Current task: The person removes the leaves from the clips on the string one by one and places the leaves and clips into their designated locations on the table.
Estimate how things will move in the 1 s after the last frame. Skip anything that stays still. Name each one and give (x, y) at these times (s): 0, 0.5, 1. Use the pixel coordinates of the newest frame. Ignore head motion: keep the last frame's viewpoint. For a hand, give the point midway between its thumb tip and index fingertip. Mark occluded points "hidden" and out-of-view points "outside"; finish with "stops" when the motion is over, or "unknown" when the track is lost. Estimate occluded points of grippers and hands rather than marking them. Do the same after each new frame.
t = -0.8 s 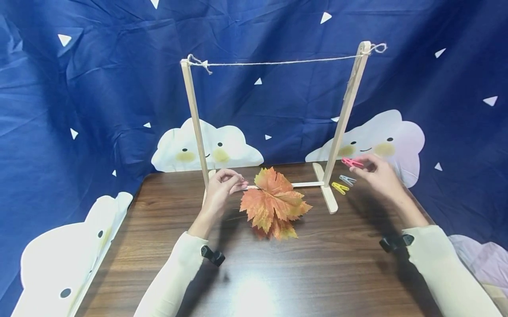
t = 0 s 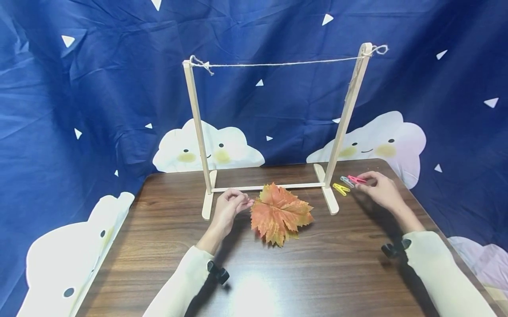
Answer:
red clothespin: (356, 180) (357, 188) (356, 192)
left hand: (251, 196) (251, 207) (249, 216)
right hand: (363, 182) (362, 191) (362, 193)

